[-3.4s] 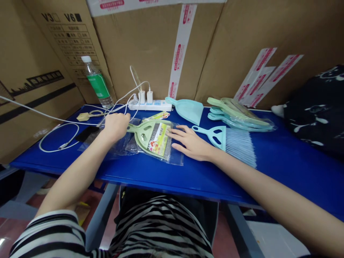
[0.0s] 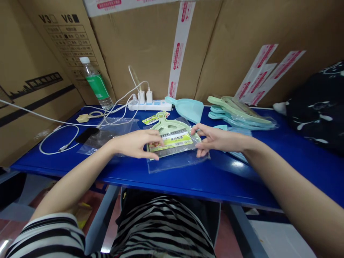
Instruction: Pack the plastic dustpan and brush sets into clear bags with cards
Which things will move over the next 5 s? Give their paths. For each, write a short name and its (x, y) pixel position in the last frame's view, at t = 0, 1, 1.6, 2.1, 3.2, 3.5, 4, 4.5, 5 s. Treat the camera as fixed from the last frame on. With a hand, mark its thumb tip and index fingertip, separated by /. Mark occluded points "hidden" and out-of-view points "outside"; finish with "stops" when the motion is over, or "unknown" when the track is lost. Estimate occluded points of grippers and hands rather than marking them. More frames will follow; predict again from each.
left hand: (159, 158)/(163, 149) (152, 159)/(157, 153) (150, 154)/(154, 155) (156, 155)/(154, 156) (143, 153)/(150, 158) (139, 156)/(153, 160) (149, 149)/(149, 155) (156, 145)/(156, 149) (156, 142)/(155, 145)
right hand: (190, 149)/(191, 137) (193, 160)/(193, 153) (187, 161)/(190, 153) (186, 156)/(187, 157) (195, 155)/(194, 160) (206, 162)/(192, 162) (196, 157)/(199, 161) (183, 153)/(191, 158) (185, 150)/(183, 148)

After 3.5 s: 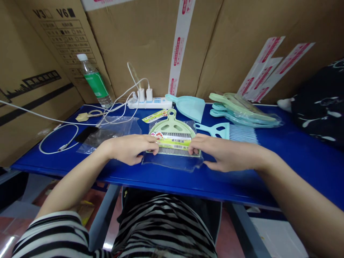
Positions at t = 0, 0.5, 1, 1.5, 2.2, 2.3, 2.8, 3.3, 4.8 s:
left hand: (139, 155)/(153, 159) (149, 149)/(149, 154) (156, 144)/(156, 147) (157, 141)/(155, 144) (155, 141)/(171, 144) (156, 141)/(172, 143) (154, 142)/(167, 143) (142, 135)/(150, 141) (146, 141)/(150, 142)
right hand: (207, 161)/(193, 161) (197, 155)/(200, 160) (184, 152)/(193, 157) (186, 149)/(184, 146) (197, 143)/(181, 139) (192, 142)/(176, 143) (189, 146)/(180, 150) (204, 143)/(192, 151) (198, 144)/(192, 143)

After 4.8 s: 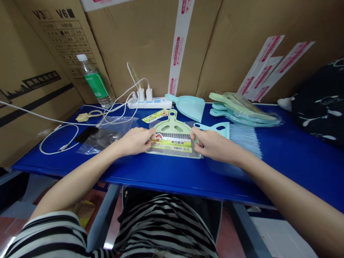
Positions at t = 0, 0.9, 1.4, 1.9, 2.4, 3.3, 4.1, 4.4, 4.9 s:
green dustpan and brush set in clear bag: (173, 138) (173, 138) (173, 137) (173, 138) (172, 137) (173, 129) (183, 124) (183, 123) (179, 120)
left hand: (146, 141)/(150, 142) (155, 141)/(154, 143) (162, 152)/(171, 150) (157, 133)/(154, 129) (149, 134)/(155, 126) (153, 140)/(155, 141) (154, 124)/(153, 113) (151, 123)/(152, 116) (149, 124)/(147, 118)
right hand: (198, 144)/(192, 143) (191, 141)/(185, 145) (180, 153)/(171, 149) (187, 139)/(184, 127) (194, 142)/(183, 122) (184, 129)/(179, 120) (194, 121)/(185, 112) (194, 118)/(182, 112) (188, 127)/(181, 115)

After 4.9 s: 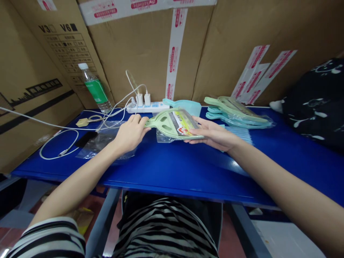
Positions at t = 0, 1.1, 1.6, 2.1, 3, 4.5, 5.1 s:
green dustpan and brush set in clear bag: (176, 124) (174, 124) (174, 126) (192, 104) (234, 104) (230, 102) (238, 105)
left hand: (148, 127)/(146, 122) (147, 127)/(145, 123) (149, 130)/(146, 124) (150, 127)/(147, 111) (149, 135)/(148, 127) (150, 140)/(148, 136) (150, 139)/(148, 135)
right hand: (185, 131)/(179, 119) (185, 136)/(187, 134) (182, 143)/(183, 140) (204, 119)/(205, 124) (238, 112)/(239, 109) (225, 106)/(224, 105) (195, 122)/(191, 120)

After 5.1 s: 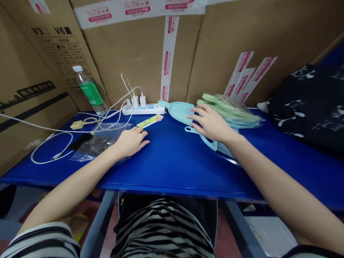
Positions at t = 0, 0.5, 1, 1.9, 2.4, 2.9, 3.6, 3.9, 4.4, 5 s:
light blue dustpan: (181, 112) (181, 112) (175, 120) (167, 140) (167, 141) (174, 147) (185, 153) (185, 152) (183, 151) (181, 151)
light blue hand brush: (216, 145) (216, 145) (216, 145) (216, 145) (216, 145) (203, 145) (186, 152) (183, 151) (180, 153) (178, 153)
left hand: (146, 141)/(144, 137) (145, 140)/(143, 136) (145, 139)/(144, 134) (141, 139)/(145, 133) (138, 139)/(143, 134) (146, 141)/(152, 134) (153, 144)/(164, 138) (157, 142)/(161, 137) (161, 142)/(159, 147) (160, 146)/(155, 146)
right hand: (189, 123)/(186, 121) (184, 124)/(176, 126) (192, 121)/(183, 128) (184, 161)/(186, 164) (192, 130)/(192, 129) (180, 137)/(180, 138) (175, 149)/(167, 142) (172, 152)/(160, 138) (167, 157)/(156, 137) (166, 159)/(155, 137)

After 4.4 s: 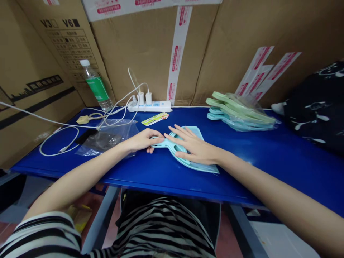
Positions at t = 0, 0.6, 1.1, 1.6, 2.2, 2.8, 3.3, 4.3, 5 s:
light blue dustpan: (188, 150) (187, 151) (175, 150) (170, 148) (171, 148) (171, 147) (171, 148) (173, 148) (175, 148)
light blue hand brush: (187, 153) (185, 153) (174, 149) (168, 146) (168, 146) (168, 145) (169, 146) (170, 146) (172, 146)
yellow-green label card: (155, 119) (155, 119) (155, 119) (155, 119) (184, 124) (184, 143) (182, 145) (183, 146) (185, 146)
left hand: (166, 140)/(164, 145) (165, 144)/(160, 144) (150, 137)/(154, 140) (141, 136)/(149, 137) (140, 135)/(148, 139) (141, 136)/(149, 139) (141, 135)/(149, 139) (144, 136)/(151, 138) (145, 137)/(154, 139)
right hand: (172, 156)/(161, 135) (171, 157)/(160, 135) (176, 144)/(167, 132) (167, 115)/(165, 119) (188, 128)/(189, 131) (179, 152)/(174, 138) (174, 162)/(170, 137) (177, 168)/(168, 140) (185, 132)/(179, 124)

